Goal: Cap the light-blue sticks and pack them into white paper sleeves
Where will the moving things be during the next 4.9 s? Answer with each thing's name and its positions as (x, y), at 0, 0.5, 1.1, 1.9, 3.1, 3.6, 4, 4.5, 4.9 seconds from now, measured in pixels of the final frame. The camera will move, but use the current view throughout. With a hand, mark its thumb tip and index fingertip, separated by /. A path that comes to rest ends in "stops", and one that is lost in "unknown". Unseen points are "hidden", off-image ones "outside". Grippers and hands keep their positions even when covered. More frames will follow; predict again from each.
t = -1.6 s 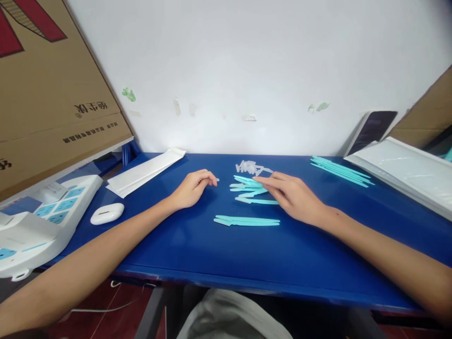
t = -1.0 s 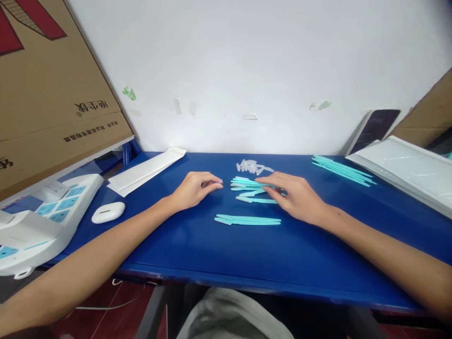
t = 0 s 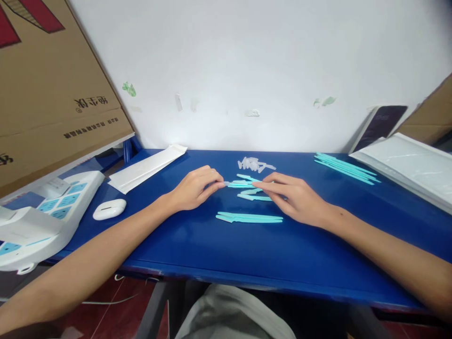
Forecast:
pair of light-blue sticks: (249, 218) (249, 218) (249, 218) (249, 218) (249, 218) (249, 218) (249, 228) (253, 228) (264, 232)
left hand: (223, 185)/(223, 188) (230, 190)/(240, 184) (228, 186)/(221, 184) (227, 180)/(225, 177) (228, 178)/(232, 175) (214, 173)/(216, 178) (218, 175)/(223, 169) (227, 169)/(243, 160) (223, 170)/(235, 167)
right hand: (269, 192)/(249, 187) (267, 195)/(247, 190) (272, 184)/(256, 177) (269, 186)/(253, 181) (272, 187)/(258, 183) (264, 211)/(258, 206) (265, 221)/(261, 227) (267, 228)/(258, 224) (278, 231)/(276, 230)

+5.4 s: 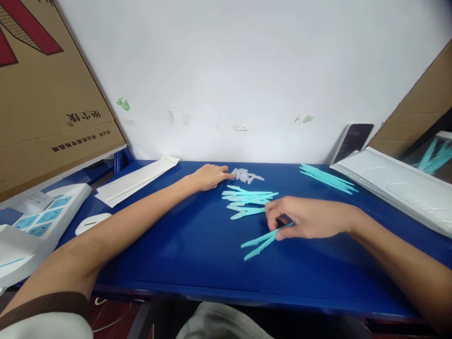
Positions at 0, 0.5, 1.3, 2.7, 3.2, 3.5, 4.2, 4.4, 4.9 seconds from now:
pair of light-blue sticks: (266, 240) (253, 189) (247, 190) (252, 193) (259, 185) (253, 185) (246, 189) stops
small translucent caps: hidden (206, 196) (206, 195) (235, 208) (240, 205) (241, 204) (217, 192) (221, 195) (223, 196)
left hand: (218, 177)/(235, 178) (205, 200)/(209, 198) (207, 197)/(213, 192) (235, 206)/(234, 189) (236, 212)/(241, 212) (238, 223)/(243, 225) (218, 206)/(218, 202) (221, 210)/(222, 208) (220, 210)/(222, 208)
right hand: (276, 237)/(278, 237) (262, 191)/(259, 192) (258, 192)/(254, 193) (240, 208)/(241, 210) (243, 204)/(245, 206) (241, 206)/(244, 209) (258, 190)/(255, 191) (256, 193)/(252, 192) (256, 192)/(252, 188)

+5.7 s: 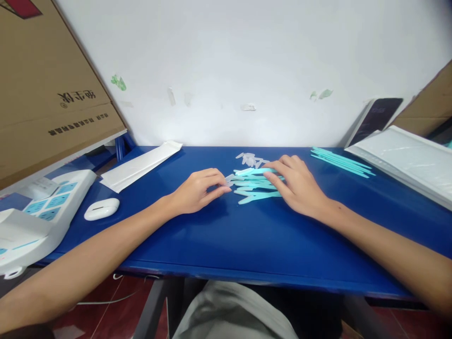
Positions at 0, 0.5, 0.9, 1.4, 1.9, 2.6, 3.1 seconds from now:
small translucent caps: (230, 179) (232, 185) (231, 188) (231, 191) (231, 187) hidden hidden
left hand: (229, 191)/(229, 191) (231, 196)/(230, 196) (230, 196)/(229, 196) (232, 198)/(226, 200) (231, 194)/(228, 195) (231, 193)/(226, 192) (234, 194)/(230, 190)
right hand: (267, 175)/(261, 171) (262, 182)/(257, 178) (261, 186)/(257, 178) (265, 183)/(259, 184) (271, 175)/(264, 175) (273, 180)/(257, 179) (261, 191)/(257, 187)

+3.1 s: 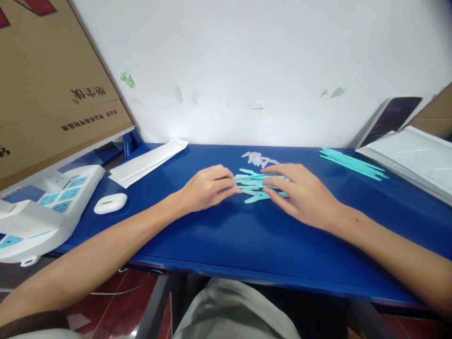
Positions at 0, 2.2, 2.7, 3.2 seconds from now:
bunch of light-blue sticks: (254, 186) (256, 185) (265, 204) hidden
white paper sleeve: (148, 162) (173, 159) stops
left hand: (240, 193)/(236, 188) (203, 161)/(200, 143) unknown
right hand: (268, 190)/(264, 186) (273, 190)/(256, 176) (287, 193)/(265, 190) unknown

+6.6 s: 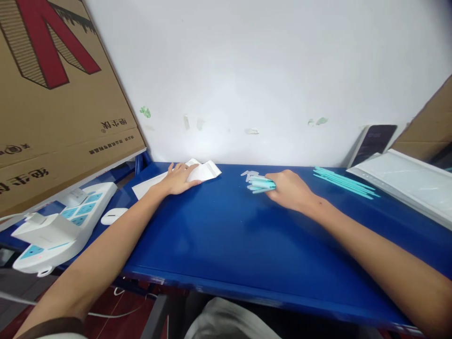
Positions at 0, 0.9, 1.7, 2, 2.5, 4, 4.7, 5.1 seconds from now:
bunch of light-blue sticks: (263, 185) (277, 200) (266, 198) (266, 198) (265, 197) hidden hidden hidden
bunch of light-blue sticks: (345, 183) (345, 183) (345, 183) (345, 183) (345, 183) (345, 183) (339, 180) (332, 184)
white paper sleeve: (181, 179) (230, 211) (230, 200) (229, 199) (229, 203) (256, 198) (284, 254) (348, 277)
left hand: (202, 179)/(199, 164) (243, 234)/(246, 194) (240, 213)/(246, 192) (240, 211)/(246, 192) (243, 208)/(237, 204) (239, 208)/(250, 184) (244, 246)/(259, 229) (295, 253)/(305, 243)
right hand: (269, 190)/(269, 193) (293, 202)/(293, 204) (281, 193)/(278, 197) (277, 194)/(273, 196) (263, 201)/(253, 187) (303, 143)/(298, 161) (333, 177)/(337, 176) (325, 187)/(322, 174)

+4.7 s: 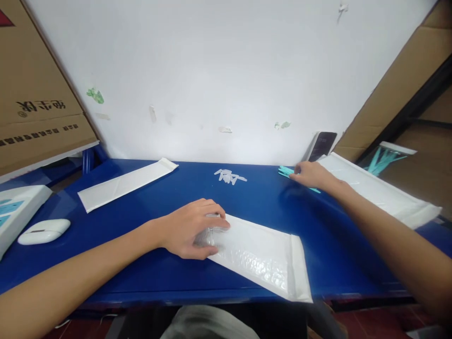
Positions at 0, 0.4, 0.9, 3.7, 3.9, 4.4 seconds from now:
bunch of light-blue sticks: (297, 178) (292, 181) (273, 175) (231, 203) (232, 205) (237, 209)
white paper sleeve: (251, 252) (302, 264) (305, 201) (318, 192) stops
left hand: (214, 249)/(229, 230) (261, 249)/(270, 237) (349, 230)/(339, 220) unknown
right hand: (292, 175)/(296, 175) (287, 184)/(284, 172) (277, 181)/(278, 182) (234, 207)/(231, 193) (239, 211)/(229, 194) (237, 226)/(233, 201)

